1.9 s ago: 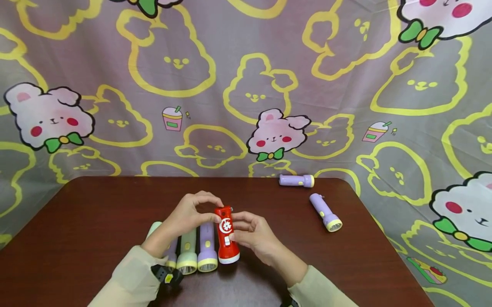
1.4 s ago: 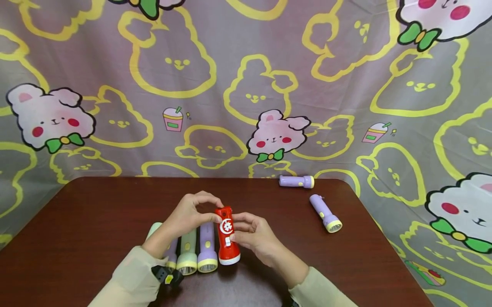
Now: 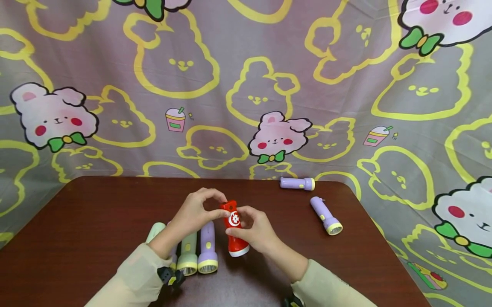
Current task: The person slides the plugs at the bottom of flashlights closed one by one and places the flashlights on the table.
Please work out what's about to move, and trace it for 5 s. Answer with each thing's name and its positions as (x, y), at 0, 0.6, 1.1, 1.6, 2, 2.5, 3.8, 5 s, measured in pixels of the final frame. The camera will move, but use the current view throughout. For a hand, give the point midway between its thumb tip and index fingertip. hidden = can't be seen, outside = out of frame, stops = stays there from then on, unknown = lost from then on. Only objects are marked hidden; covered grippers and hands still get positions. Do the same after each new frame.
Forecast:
red flashlight: (234, 229) (234, 227) (234, 228) (230, 233) (228, 237) (227, 240) (226, 244) (225, 246)
left hand: (227, 209) (215, 207) (204, 215) (193, 226) (192, 234) (196, 239) (197, 243) (196, 243)
right hand: (228, 223) (230, 220) (232, 221) (229, 225) (228, 228) (227, 232) (225, 232) (227, 237)

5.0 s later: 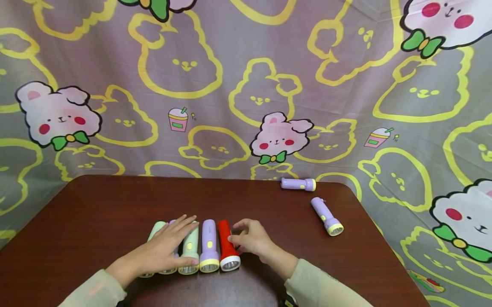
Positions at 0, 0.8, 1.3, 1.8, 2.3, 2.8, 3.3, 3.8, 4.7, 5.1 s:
right hand: (228, 236) (225, 232) (231, 229) (255, 226) (284, 219) (308, 213) (325, 207) (330, 206) (325, 210) (324, 210)

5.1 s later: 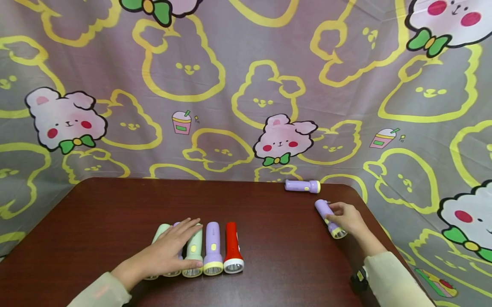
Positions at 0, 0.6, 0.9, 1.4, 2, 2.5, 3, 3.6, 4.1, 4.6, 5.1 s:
purple flashlight with yellow rim: (331, 218) (331, 219) (331, 217) (329, 214) (324, 213) (314, 214) (305, 215) (296, 217) (286, 220) (279, 223) (271, 225)
right hand: (328, 212) (330, 213) (330, 212) (329, 210) (323, 208) (313, 209) (305, 209) (295, 211) (285, 214) (277, 217) (268, 220)

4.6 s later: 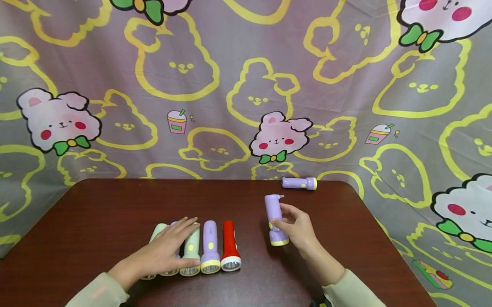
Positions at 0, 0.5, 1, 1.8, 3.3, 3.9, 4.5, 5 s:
purple flashlight with yellow rim: (275, 220) (267, 222) (260, 227) (252, 227) (247, 228) stops
left hand: (200, 243) (201, 242) (207, 238) (229, 215) (250, 208) stops
right hand: (273, 215) (265, 217) (257, 221) (249, 221) (244, 222) stops

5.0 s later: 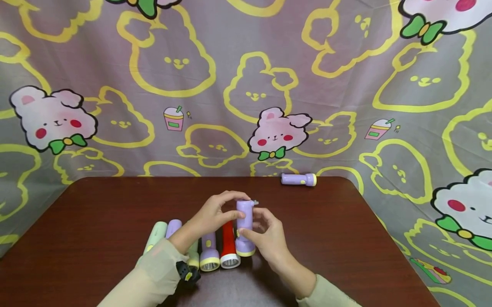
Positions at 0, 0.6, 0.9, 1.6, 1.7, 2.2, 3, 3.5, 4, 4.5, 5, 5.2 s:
purple flashlight with yellow rim: (244, 228) (244, 227) (244, 228) (244, 228) (244, 227) (244, 226) (243, 225) (244, 222) (247, 220) (249, 220) stops
left hand: (247, 208) (246, 208) (246, 209) (245, 209) (245, 209) (243, 209) (243, 207) (243, 203) (233, 199) (221, 203) (207, 206) (201, 209)
right hand: (242, 222) (242, 222) (241, 223) (242, 222) (242, 221) (241, 219) (240, 220) (240, 217) (244, 214) (247, 214) stops

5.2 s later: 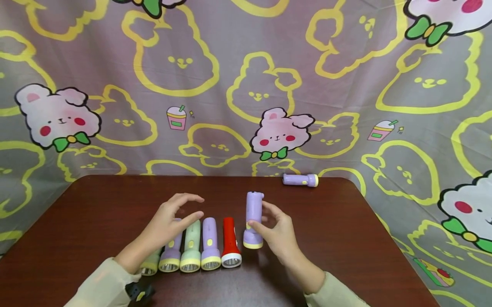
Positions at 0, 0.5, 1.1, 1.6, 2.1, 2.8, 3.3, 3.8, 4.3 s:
purple flashlight with yellow rim: (254, 220) (254, 221) (254, 225) (255, 228) (253, 232) (249, 236) (248, 237) stops
left hand: (203, 208) (195, 215) (193, 225) (195, 230) (199, 235) (202, 236) stops
right hand: (252, 214) (254, 215) (254, 219) (253, 221) (252, 225) (249, 230) stops

